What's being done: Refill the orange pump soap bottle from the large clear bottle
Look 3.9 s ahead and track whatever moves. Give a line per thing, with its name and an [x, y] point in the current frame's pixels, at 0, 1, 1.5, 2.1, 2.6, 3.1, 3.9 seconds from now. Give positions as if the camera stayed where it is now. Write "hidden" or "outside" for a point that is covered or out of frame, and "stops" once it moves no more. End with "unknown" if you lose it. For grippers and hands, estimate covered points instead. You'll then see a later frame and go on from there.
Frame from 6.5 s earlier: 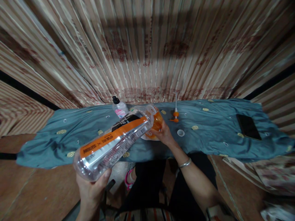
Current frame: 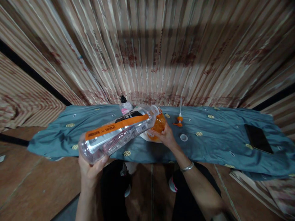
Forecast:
large clear bottle with orange label: hidden hidden [123, 128] [124, 123] [119, 125] [119, 123] [118, 121]

